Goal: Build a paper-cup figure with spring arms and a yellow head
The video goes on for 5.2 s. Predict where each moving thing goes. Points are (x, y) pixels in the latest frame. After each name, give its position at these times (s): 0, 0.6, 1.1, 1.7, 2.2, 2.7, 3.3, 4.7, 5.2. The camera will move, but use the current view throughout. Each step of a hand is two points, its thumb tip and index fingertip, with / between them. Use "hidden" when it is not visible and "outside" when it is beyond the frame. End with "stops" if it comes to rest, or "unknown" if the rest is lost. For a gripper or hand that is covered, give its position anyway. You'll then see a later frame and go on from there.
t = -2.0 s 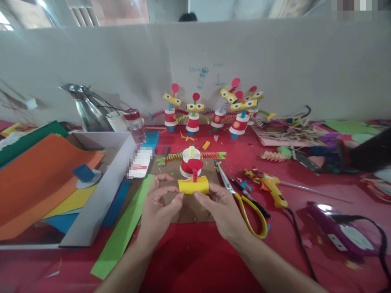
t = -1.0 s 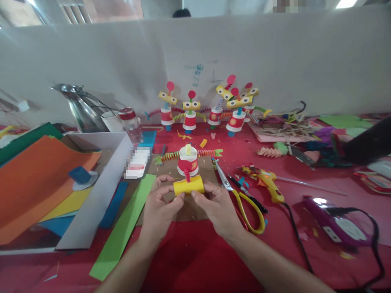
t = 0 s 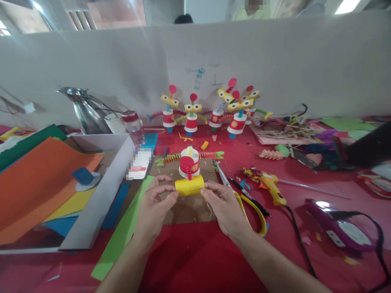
yellow paper tube head with eyes and red antenna: (189, 186) (188, 188) (188, 189) (185, 189) (179, 200) (188, 191) (190, 189) (186, 187) (171, 200)
left hand: (177, 191)/(179, 192) (184, 191)/(185, 191) (182, 192)/(185, 193) (173, 187)/(174, 188) (178, 197)/(182, 188) (173, 187)/(173, 186) (184, 192)/(186, 191) (177, 189)/(180, 189) (170, 185)/(173, 185)
right hand: (200, 189)/(198, 198) (189, 194)/(188, 193) (193, 193)/(188, 195) (206, 187)/(202, 198) (194, 189)/(185, 188) (218, 179)/(212, 186) (193, 191)/(188, 188) (194, 190)/(190, 194) (197, 188)/(191, 188)

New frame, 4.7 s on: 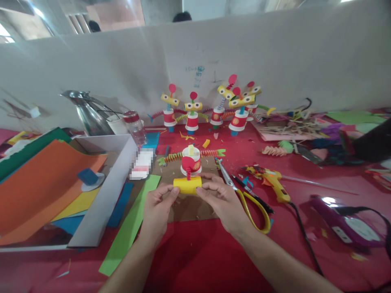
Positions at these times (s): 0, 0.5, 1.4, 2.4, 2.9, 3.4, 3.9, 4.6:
yellow paper tube head with eyes and red antenna: (188, 186) (173, 198) (185, 183) (189, 190) (190, 185) (183, 183) (192, 192) (186, 199)
left hand: (179, 188)/(182, 187) (172, 184)/(175, 184) unknown
right hand: (195, 188)/(192, 192) (198, 185)/(192, 186) (197, 185)/(197, 188) (197, 183)/(196, 191) (203, 178)/(202, 182) (202, 183)/(197, 176) (203, 188)/(194, 185) (200, 196)/(197, 206)

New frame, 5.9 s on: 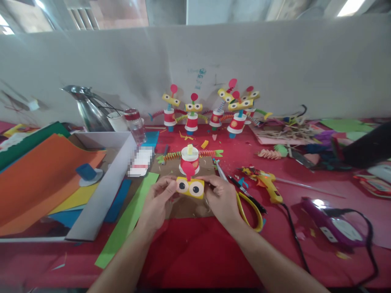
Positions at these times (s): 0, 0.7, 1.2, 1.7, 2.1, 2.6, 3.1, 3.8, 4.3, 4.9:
yellow paper tube head with eyes and red antenna: (190, 188) (190, 189) (191, 187) (190, 190) (190, 183) (185, 180) (188, 182) (184, 182) (186, 185) (187, 186)
left hand: (176, 180)/(178, 187) (183, 183)/(183, 186) (182, 189)/(183, 189) (174, 183)/(178, 187) (184, 189)/(183, 191) (176, 181)/(176, 186) (183, 188)/(178, 173) (181, 186)/(179, 172) (181, 183)/(180, 170) (182, 184)/(182, 175)
right hand: (206, 186)/(194, 179) (202, 186)/(193, 179) (205, 184)/(195, 180) (198, 183)/(192, 179) (196, 180)/(193, 182) (201, 175)/(195, 174) (191, 189)/(193, 172) (193, 189)/(193, 170) (194, 183)/(192, 173) (194, 184)/(193, 175)

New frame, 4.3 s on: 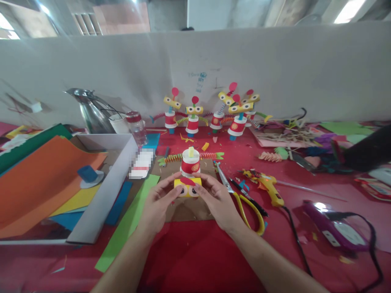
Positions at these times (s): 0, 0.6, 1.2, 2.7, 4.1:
left hand: (182, 185)/(181, 172) (184, 187)/(183, 178) (190, 191)/(190, 181) (177, 188)/(178, 190) (179, 187)/(178, 179)
right hand: (195, 185)/(193, 175) (195, 186)/(194, 178) (193, 189)/(190, 184) (205, 189)/(198, 184) (192, 188)/(189, 183)

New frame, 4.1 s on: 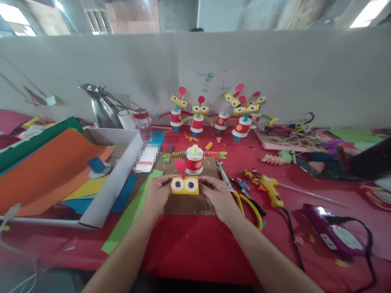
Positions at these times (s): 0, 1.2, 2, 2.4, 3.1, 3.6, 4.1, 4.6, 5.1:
yellow paper tube head with eyes and red antenna: (185, 186) (189, 186) (190, 190) (191, 189) (191, 189) (188, 189) (190, 190) (188, 192) (188, 193)
left hand: (182, 182)/(181, 175) (180, 181)/(178, 177) (180, 194)/(184, 195) (181, 197)/(186, 197) (181, 196)/(184, 193) (177, 193)/(180, 192) (181, 193)/(186, 189) stops
right hand: (194, 183)/(192, 179) (200, 190)/(192, 187) (193, 195)/(190, 197) (191, 197)/(189, 201) (188, 197)/(188, 202) (186, 200)/(184, 203) (187, 192)/(188, 196) (186, 195)/(194, 208) (186, 196)/(191, 208)

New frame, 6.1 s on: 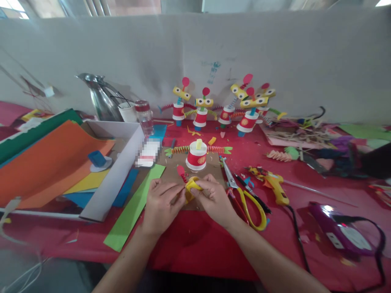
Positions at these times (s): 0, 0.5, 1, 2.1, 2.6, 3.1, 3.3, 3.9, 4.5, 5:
yellow paper tube head with eyes and red antenna: (192, 188) (189, 192) (188, 189) (175, 187) (180, 190) (186, 190) (187, 190) (186, 193) (188, 193) (186, 187)
left hand: (184, 190)/(186, 189) (179, 187)/(183, 192) (173, 179)/(176, 178) (171, 181)/(170, 176) (175, 183)/(175, 175) (176, 183)/(177, 177) (176, 183)/(178, 178) (175, 189)/(176, 184) (173, 198)/(187, 201) (181, 191)/(181, 190)
right hand: (191, 188)/(190, 196) (190, 190)/(189, 196) (193, 188)/(191, 178) (195, 205)/(179, 205) (198, 191)/(186, 194) (201, 190)/(190, 189) (202, 190)/(193, 187) (200, 192)/(198, 195) (193, 185)/(191, 194) (196, 195)/(190, 198)

